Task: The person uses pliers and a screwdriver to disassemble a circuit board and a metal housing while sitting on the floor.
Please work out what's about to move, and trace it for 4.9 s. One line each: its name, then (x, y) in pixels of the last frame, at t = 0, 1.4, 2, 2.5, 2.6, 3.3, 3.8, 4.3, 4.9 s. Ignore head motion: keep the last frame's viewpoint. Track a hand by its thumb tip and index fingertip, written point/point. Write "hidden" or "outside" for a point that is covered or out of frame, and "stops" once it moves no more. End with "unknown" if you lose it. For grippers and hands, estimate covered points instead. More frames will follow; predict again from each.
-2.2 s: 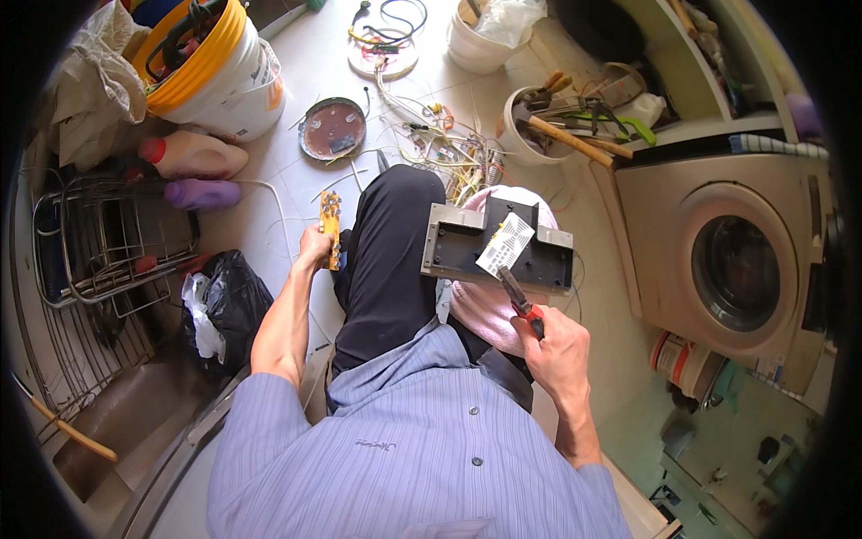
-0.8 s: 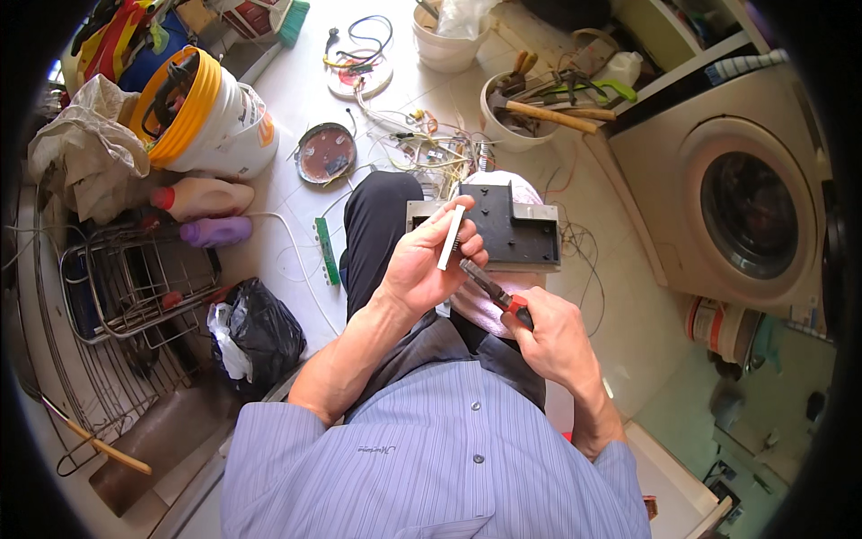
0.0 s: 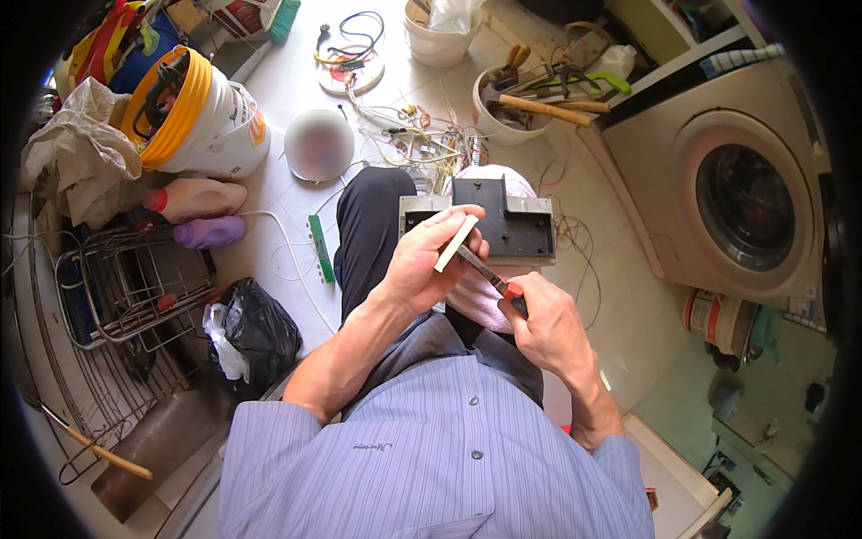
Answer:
red and black pliers: (497, 282) (538, 277) (533, 276) (526, 281) (526, 282) (514, 282) (523, 269) (541, 262) (529, 267)
small white-framed LCD module: (455, 243) (464, 235) (470, 244) (480, 246) (481, 246) (473, 240) (471, 234) (468, 241) (471, 247)
left hand: (457, 214)/(479, 213) (430, 205)/(467, 234) (443, 218)/(469, 236) (458, 224)/(470, 249) (458, 219)/(473, 245) (452, 208)/(481, 222) (462, 239)/(473, 228) (468, 241)/(474, 233) (475, 248)/(481, 243)
right hand: (505, 307)/(509, 289) (529, 310)/(527, 297) (540, 303)/(541, 281) (534, 308)/(536, 286) (528, 312)/(533, 291) (514, 311)/(520, 290) (544, 293)/(544, 259) (572, 283)/(565, 248) (564, 284)/(555, 258)

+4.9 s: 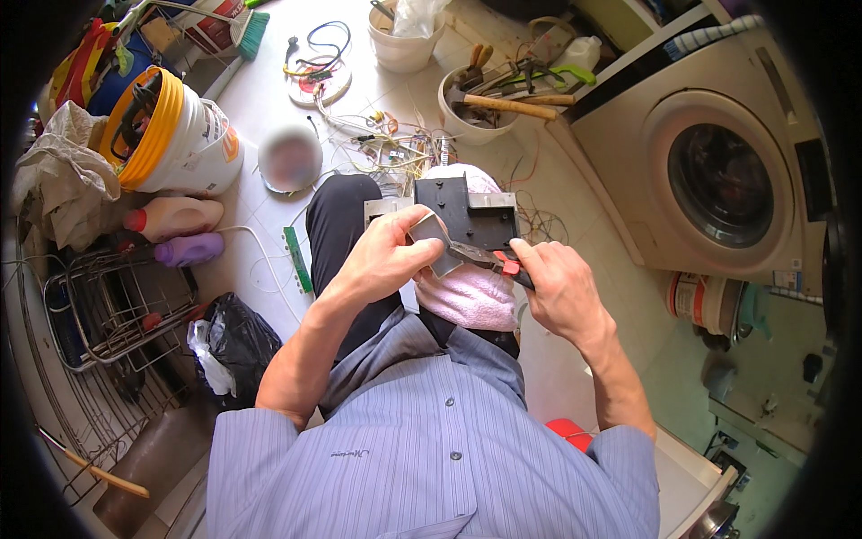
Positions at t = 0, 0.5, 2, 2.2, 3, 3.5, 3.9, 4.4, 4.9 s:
red and black pliers: (497, 261) (492, 273) (493, 278) (493, 281) (494, 283) (499, 272) (503, 271) (498, 260) (478, 264)
small white-framed LCD module: (435, 245) (437, 251) (441, 241) (440, 243) (441, 250) (440, 256) (427, 242) (409, 240) (414, 238)
left hand: (439, 246)/(445, 241) (440, 218)/(439, 250) (428, 202)/(444, 226) (434, 207)/(446, 231) (436, 213)/(449, 235) (430, 206)/(445, 231) (421, 201)/(438, 227) (405, 194)/(419, 232) (401, 198)/(425, 222)
right hand: (534, 276)/(522, 250) (511, 293)/(509, 274) (508, 302)/(505, 284) (520, 303)/(510, 279) (501, 307)/(505, 295) (504, 300)/(504, 287) (506, 298)/(505, 286) (502, 292)/(500, 272) (495, 288)/(490, 268)

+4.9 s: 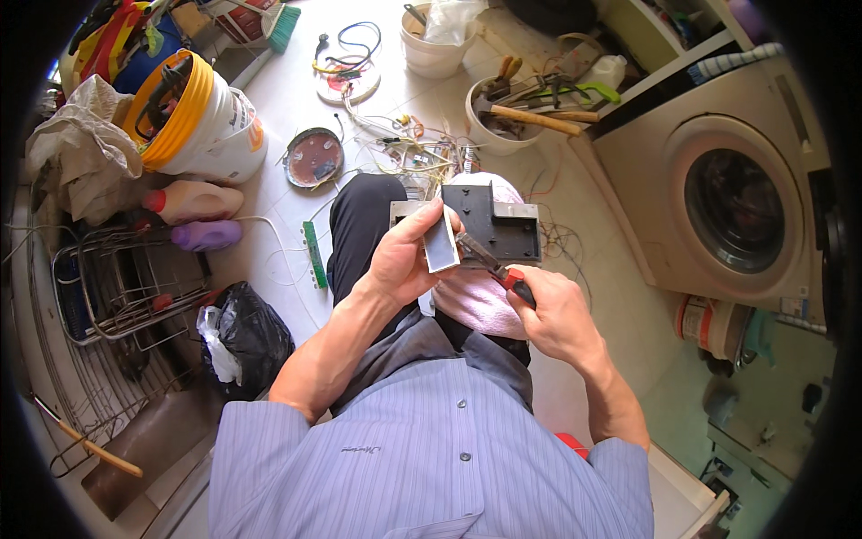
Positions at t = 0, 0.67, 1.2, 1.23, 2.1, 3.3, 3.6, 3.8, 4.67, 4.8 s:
red and black pliers: (500, 271) (498, 272) (500, 275) (500, 275) (530, 262) (499, 277) (507, 275) (507, 277) (510, 274) (509, 265)
small white-framed LCD module: (439, 241) (444, 247) (446, 248) (446, 248) (453, 241) (447, 232) (455, 227) (458, 228) (443, 223) (442, 220)
left hand: (429, 201)/(452, 226) (457, 209)/(460, 230) (460, 213)/(460, 237) (460, 214)/(460, 238) (458, 195)/(467, 230) (438, 198)/(451, 211) (438, 193)/(458, 207) (442, 196)/(461, 214) (419, 193)/(452, 211) (417, 193)/(456, 206)
right hand: (514, 295)/(511, 276) (517, 296)/(514, 275) (523, 295)/(516, 276) (524, 296)/(517, 276) (530, 290)/(531, 272) (511, 305)/(510, 281) (509, 301)/(514, 284) (508, 303)/(512, 288) (510, 300)/(513, 283) (516, 291)/(516, 271)

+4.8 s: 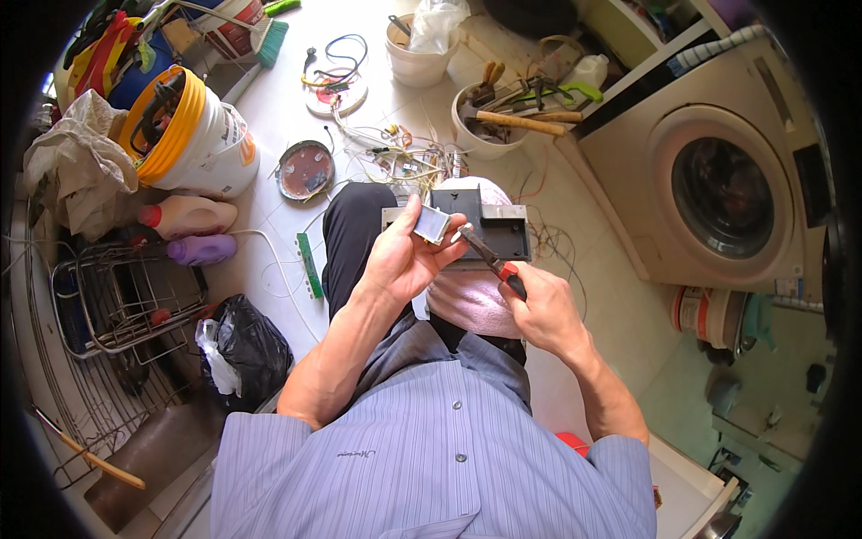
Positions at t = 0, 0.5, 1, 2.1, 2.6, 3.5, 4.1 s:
red and black pliers: (498, 264) (506, 248) (493, 260) (485, 271) (499, 267) (490, 262) (487, 267)
left hand: (406, 199)/(444, 210) (394, 191)/(436, 200) (388, 191)/(422, 199) (395, 199)/(426, 206) (438, 220)/(439, 233) (438, 215)/(444, 218) (443, 231)/(442, 238)
right hand: (507, 289)/(506, 270) (535, 268)/(528, 238) (509, 286)/(504, 261) (487, 298)/(492, 276) (501, 293)/(500, 270) (489, 283)/(493, 275) (490, 289)/(491, 272)

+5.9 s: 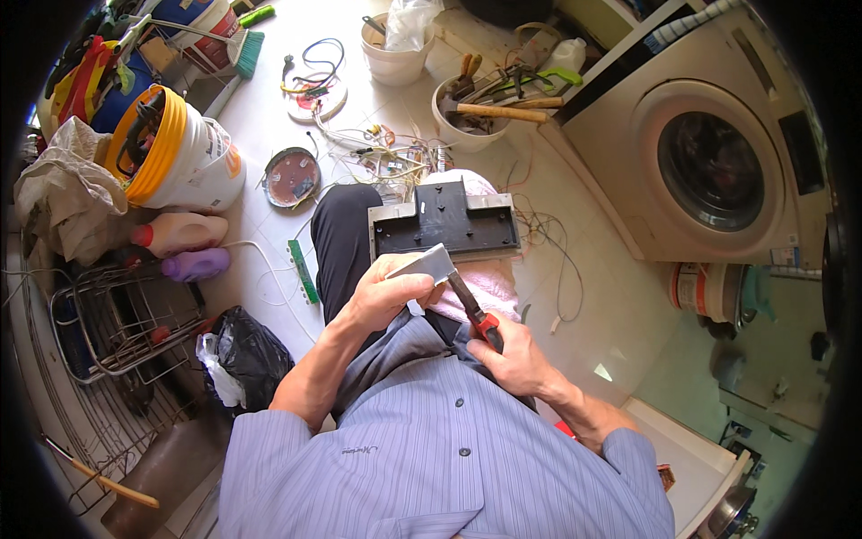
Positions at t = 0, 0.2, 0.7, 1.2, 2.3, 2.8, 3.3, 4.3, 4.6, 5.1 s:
red and black pliers: (475, 315) (464, 329) (450, 335) (476, 313) (488, 296) (483, 299) (475, 320) (476, 302) (468, 288) (466, 280)
small white-framed LCD module: (423, 267) (414, 283) (403, 292) (417, 282) (419, 277) (417, 283) (411, 289) (406, 260) (399, 259) (404, 249)
left hand: (425, 280)/(424, 296) (419, 302)/(425, 309) (405, 312)/(411, 317) (419, 300)/(435, 300) (426, 293)/(438, 286) (424, 293)/(415, 306) (421, 304)/(414, 310) (384, 246)/(412, 292) (388, 240)/(394, 290) (396, 240)/(419, 273)
right hand: (470, 347)/(477, 334) (454, 361)/(457, 346) (454, 375)/(448, 358) (504, 332)/(498, 298) (514, 313)/(509, 278) (510, 312)/(500, 284) (477, 342)/(478, 314) (475, 330)/(470, 322) (471, 323)/(461, 311) (467, 305)/(470, 270)

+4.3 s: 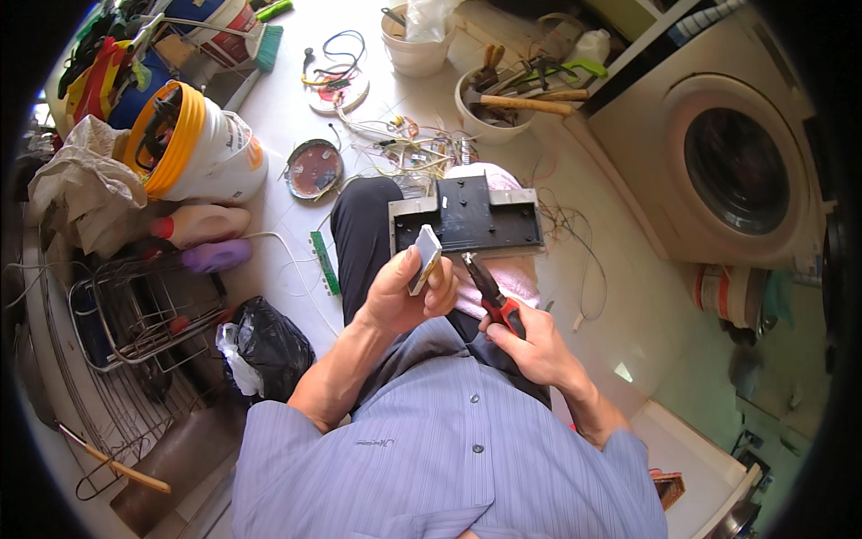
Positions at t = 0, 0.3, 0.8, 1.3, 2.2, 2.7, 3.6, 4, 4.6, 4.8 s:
red and black pliers: (496, 300) (488, 286) (486, 278) (484, 285) (484, 282) (489, 274) (502, 268) (498, 273) (506, 277) (506, 277)
small white-framed LCD module: (424, 257) (418, 256) (423, 246) (423, 253) (407, 239) (428, 245) (432, 241) (439, 243) (441, 273) (437, 270)
left hand: (402, 243)/(431, 290) (407, 236)/(412, 287) (414, 237)/(438, 271) (424, 251)/(436, 273) (390, 218)/(398, 278) (413, 234)/(424, 288) (440, 248)/(457, 242) (447, 253)/(451, 236) (450, 287)/(446, 288) (447, 285)/(437, 288)
right hand: (494, 329)/(489, 321) (490, 323)/(481, 309) (486, 304)/(491, 269) (487, 308)/(488, 280) (481, 310)/(473, 293) (495, 293)/(487, 262) (504, 296)/(499, 286) (500, 298)/(497, 271) (515, 296)/(504, 262) (512, 299)/(506, 273)

